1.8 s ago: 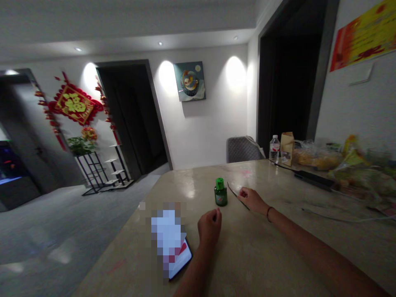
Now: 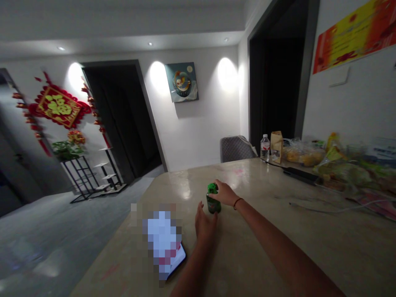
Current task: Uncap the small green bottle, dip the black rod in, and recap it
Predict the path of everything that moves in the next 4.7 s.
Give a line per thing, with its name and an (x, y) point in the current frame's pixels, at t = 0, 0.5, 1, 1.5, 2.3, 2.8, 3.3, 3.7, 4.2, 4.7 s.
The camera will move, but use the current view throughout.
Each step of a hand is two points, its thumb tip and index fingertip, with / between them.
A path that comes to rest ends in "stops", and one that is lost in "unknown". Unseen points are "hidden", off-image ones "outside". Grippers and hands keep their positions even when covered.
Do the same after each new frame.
small green bottle: (213, 203) (214, 212) stops
green bottle cap: (212, 189) (214, 196) (215, 196) (217, 196) (243, 194) stops
thin black rod: (230, 195) (230, 195) (230, 195) (230, 195) (230, 195) (230, 195) (230, 195) (230, 195) (230, 195) (226, 171)
short white stick: (234, 197) (234, 197) (234, 197) (234, 197) (234, 197) (231, 193) (230, 186) (213, 193) hidden hidden
left hand: (215, 213)/(202, 201) (223, 214)/(211, 202) stops
right hand: (210, 196)/(212, 187) (206, 196)/(213, 193) (212, 203)/(211, 190) (214, 200)/(212, 181) (243, 197)/(246, 189) (236, 197)/(234, 197) (228, 179)/(228, 180) (213, 186)/(213, 184) (234, 198)/(233, 199) (221, 183)/(220, 185)

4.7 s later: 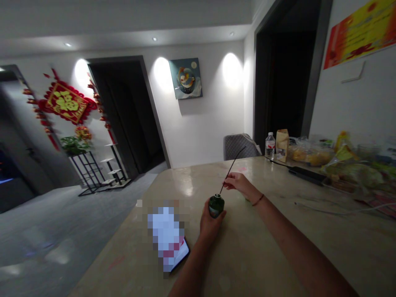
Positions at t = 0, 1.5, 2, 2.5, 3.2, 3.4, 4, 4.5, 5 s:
small green bottle: (216, 206) (216, 204) (217, 192) (217, 184) stops
thin black rod: (230, 168) (215, 184) (213, 175) (212, 169) (212, 168) (212, 168) (212, 168) (212, 168) (214, 163)
left hand: (224, 211)/(212, 198) (222, 211)/(208, 197) (210, 215)/(207, 206) (211, 217)/(209, 207) (210, 216)/(214, 221) (213, 220)/(217, 222) (210, 218)/(214, 198) (213, 210)/(212, 218) (216, 212)/(214, 220)

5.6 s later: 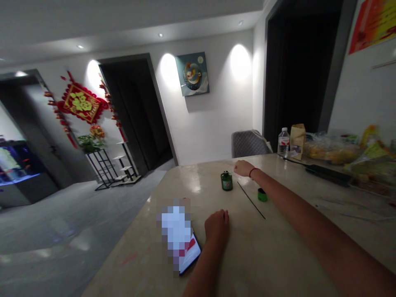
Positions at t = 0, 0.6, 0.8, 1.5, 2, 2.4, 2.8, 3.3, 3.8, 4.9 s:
right hand: (236, 171)/(236, 173) (227, 172)/(226, 173) (226, 171)/(225, 172) (226, 172)/(224, 172) (227, 167)/(226, 168) (224, 171)/(222, 167) (226, 172)/(224, 167) (225, 175)/(224, 168) (226, 171)/(225, 168) (228, 156)/(230, 155)

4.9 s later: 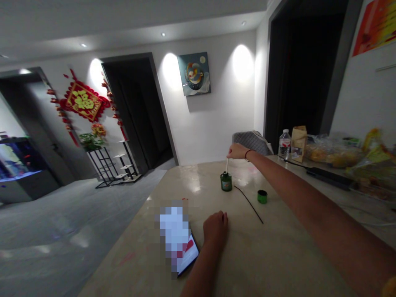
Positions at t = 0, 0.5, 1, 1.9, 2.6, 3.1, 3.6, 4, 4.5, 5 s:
small green bottle: (226, 182) (226, 182) (226, 182) (225, 187) (225, 206) (226, 206) (224, 194) (226, 189) stops
green bottle cap: (262, 196) (262, 196) (249, 183) (225, 173) (225, 192) (224, 192) (223, 180) (225, 176) stops
thin black rod: (250, 203) (250, 203) (250, 203) (250, 203) (250, 203) (250, 203) (250, 203) (250, 203) (237, 186) (244, 193)
short white stick: (227, 165) (248, 211) (248, 211) (248, 211) (248, 211) (248, 211) (248, 211) (243, 206) hidden hidden
left hand: (225, 214)/(224, 221) (225, 213)/(223, 220) (225, 214)/(223, 220) (225, 214)/(222, 215) (231, 213)/(220, 199) (231, 213)/(221, 199) (225, 215)/(213, 205) (223, 214)/(215, 206) (214, 206)/(215, 210) (222, 201)/(216, 216)
right hand: (227, 157)/(230, 157) (242, 170)/(247, 170) (247, 186)/(245, 182) (223, 178)/(224, 170) (241, 186)/(235, 183) (240, 186)/(236, 186) (222, 194)/(222, 183) (244, 207)/(247, 201) (240, 193)/(240, 192) (242, 201)/(253, 208)

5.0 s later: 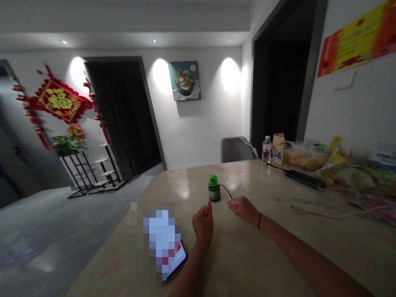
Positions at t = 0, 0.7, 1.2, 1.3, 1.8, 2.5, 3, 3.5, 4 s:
small green bottle: (214, 192) (214, 192) (214, 192) (214, 192) (214, 193) (216, 212) stops
green bottle cap: (213, 180) (213, 180) (213, 180) (213, 180) (214, 179) (217, 198) (218, 201) stops
left hand: (210, 205)/(204, 219) (214, 203)/(210, 217) (206, 201)/(214, 223) (202, 201)/(210, 221) (206, 211)/(201, 206) (227, 215)/(218, 208) (221, 214)/(210, 201) stops
right hand: (229, 204)/(239, 210) (232, 188)/(241, 197) (236, 194)/(243, 214) (236, 191)/(242, 212) (212, 182)/(213, 176) (208, 201)/(218, 200) (220, 209)/(213, 188) (214, 202)/(213, 188) (218, 205)/(215, 186)

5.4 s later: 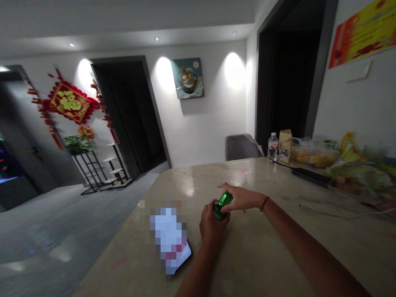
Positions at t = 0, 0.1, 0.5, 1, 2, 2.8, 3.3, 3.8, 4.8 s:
green bottle cap: (226, 199) (227, 197) (225, 198) (249, 189) (255, 195) stops
short white stick: (236, 198) (236, 198) (236, 198) (236, 198) hidden hidden hidden (223, 183) hidden
right hand: (223, 208)/(218, 189) (223, 205)/(219, 191) (224, 204)/(220, 195) (247, 190)/(249, 185) (217, 208)/(216, 195) (235, 199)/(234, 201) (241, 202)/(239, 202) (228, 177)/(230, 174) (230, 193)/(231, 196)

